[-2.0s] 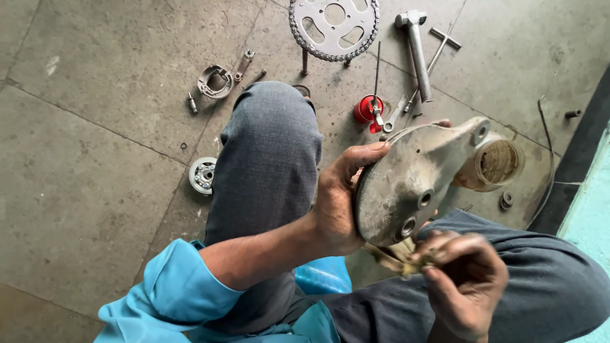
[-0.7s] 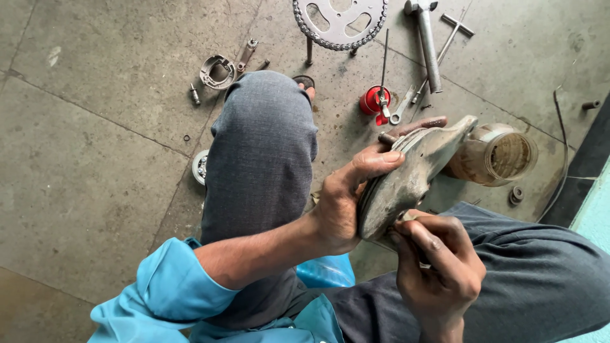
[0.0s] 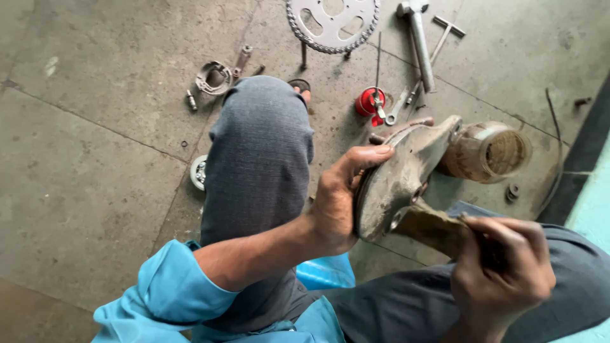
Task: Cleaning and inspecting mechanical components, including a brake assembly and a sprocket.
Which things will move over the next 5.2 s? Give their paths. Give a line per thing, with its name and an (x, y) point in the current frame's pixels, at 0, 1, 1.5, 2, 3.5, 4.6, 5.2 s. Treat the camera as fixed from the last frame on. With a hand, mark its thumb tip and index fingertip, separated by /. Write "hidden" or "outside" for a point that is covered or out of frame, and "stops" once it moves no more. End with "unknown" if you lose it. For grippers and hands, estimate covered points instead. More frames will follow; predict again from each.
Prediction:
grey metal brake backing plate: (400, 179) (418, 185) (406, 181) (403, 191) (410, 215) (399, 212) (403, 212)
small olive cloth strip: (434, 229) (418, 226) (412, 224) (446, 231) (407, 255) (395, 256) (418, 241)
left hand: (375, 151)/(410, 156) (397, 166)/(436, 148) (377, 157)/(404, 158) (391, 156)/(429, 145) (412, 181)/(441, 180) (395, 172)/(425, 180) (397, 170)/(419, 187)
right hand: (468, 221)/(478, 220) (408, 233)/(420, 225) (402, 229)/(404, 226) (438, 234)/(433, 229) (398, 272)/(409, 256) (390, 257)/(401, 248) (408, 258)/(411, 255)

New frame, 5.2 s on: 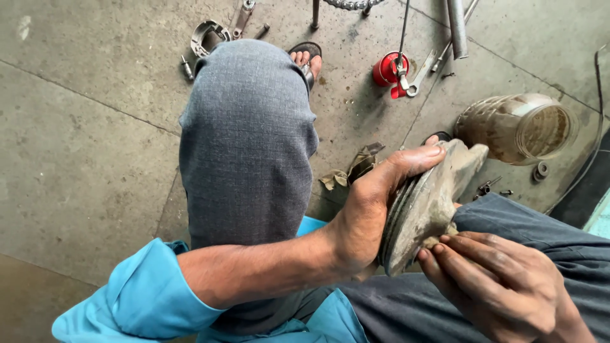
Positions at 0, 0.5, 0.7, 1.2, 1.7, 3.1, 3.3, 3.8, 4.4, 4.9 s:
grey metal brake backing plate: (427, 206) (427, 194) (431, 192) (426, 183) (411, 191) (433, 206) (423, 199) (420, 202) (416, 207) (424, 208)
small olive cloth strip: (440, 236) (412, 245) (413, 255) (432, 231) (453, 205) (451, 275) (450, 270) (447, 259) (444, 248) (436, 252)
left hand: (423, 153)/(450, 174) (430, 159)/(457, 150) (447, 163)/(456, 129) (430, 141)/(456, 124) (395, 132)/(444, 144) (373, 141)/(443, 155) (365, 148)/(406, 164) (382, 153)/(429, 172) (386, 155)/(436, 171) (390, 152)/(447, 167)
right hand: (426, 254)/(432, 254) (414, 248)/(421, 235) (421, 247)/(420, 231) (413, 244)/(420, 230) (476, 219)/(467, 209) (443, 288)/(469, 273) (435, 254)/(452, 246) (447, 292)/(435, 250) (442, 293)/(415, 267) (435, 303)/(431, 271)

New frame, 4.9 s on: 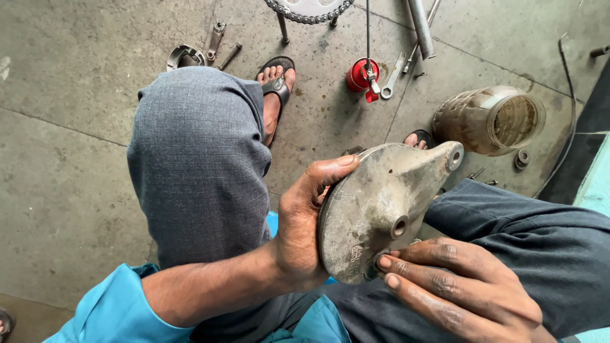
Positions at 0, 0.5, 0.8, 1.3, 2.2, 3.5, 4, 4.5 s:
grey metal brake backing plate: (379, 208) (369, 198) (363, 201) (395, 216) (361, 195) (462, 175) (37, 194) (157, 234)
small olive cloth strip: (400, 249) (388, 254) (388, 263) (428, 300) (368, 259) hidden (464, 228) hidden
left hand: (342, 158)/(397, 166) (340, 154)/(383, 163) (334, 154)/(384, 155) (312, 159)/(337, 178) (310, 154)/(352, 162) (395, 156)/(433, 150) (98, 196)/(121, 157) (167, 239)/(169, 219)
right hand: (402, 299)/(392, 268) (378, 239)/(422, 236) (403, 250)/(420, 220) (540, 333)/(499, 330) (380, 292)/(373, 272) unknown

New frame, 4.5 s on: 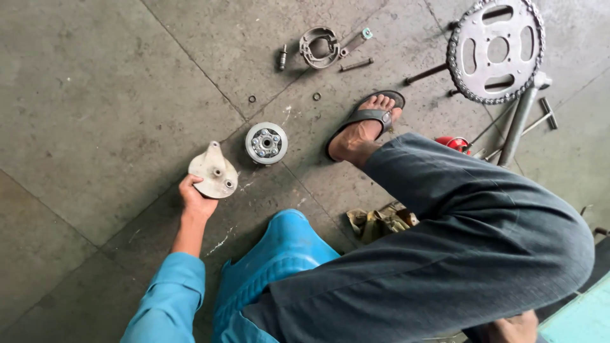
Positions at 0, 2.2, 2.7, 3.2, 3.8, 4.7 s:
grey metal brake backing plate: (213, 174) (293, 175) stops
short steel brake cam shaft: (282, 58) (319, 42) (314, 62) (426, 72) hidden outside
red oil can with long spout: (453, 146) (453, 146) (453, 146) (453, 146) (453, 146) (478, 132)
left hand: (198, 177)/(206, 157) (308, 38)/(303, 50) (305, 60)/(298, 68) (381, 70)/(386, 62) outside outside

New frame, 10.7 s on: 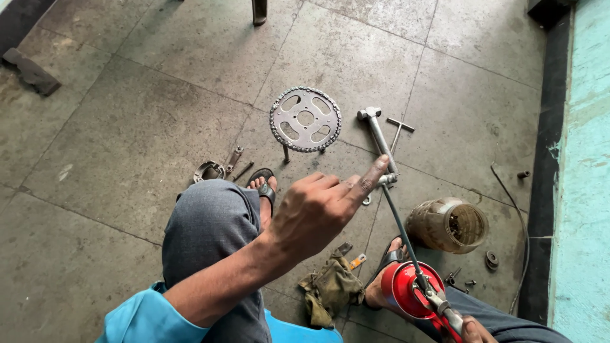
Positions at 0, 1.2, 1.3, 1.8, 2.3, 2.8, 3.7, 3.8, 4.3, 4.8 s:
short steel brake cam shaft: (383, 180) (376, 174) (378, 177) (339, 160) (381, 191) (409, 222) (409, 228) (410, 229) (401, 230) (421, 224)
red oil can with long spout: hidden hidden (400, 259) (354, 206) (343, 190) stops
left hand: (354, 190)/(382, 160) (359, 185)/(365, 163) (359, 187)/(366, 167) (317, 177)/(313, 166) (357, 204)/(347, 192) (373, 234)/(381, 227) (384, 255)/(386, 246) (387, 254)/(388, 245) (396, 256)/(385, 249) (396, 232)/(384, 227)

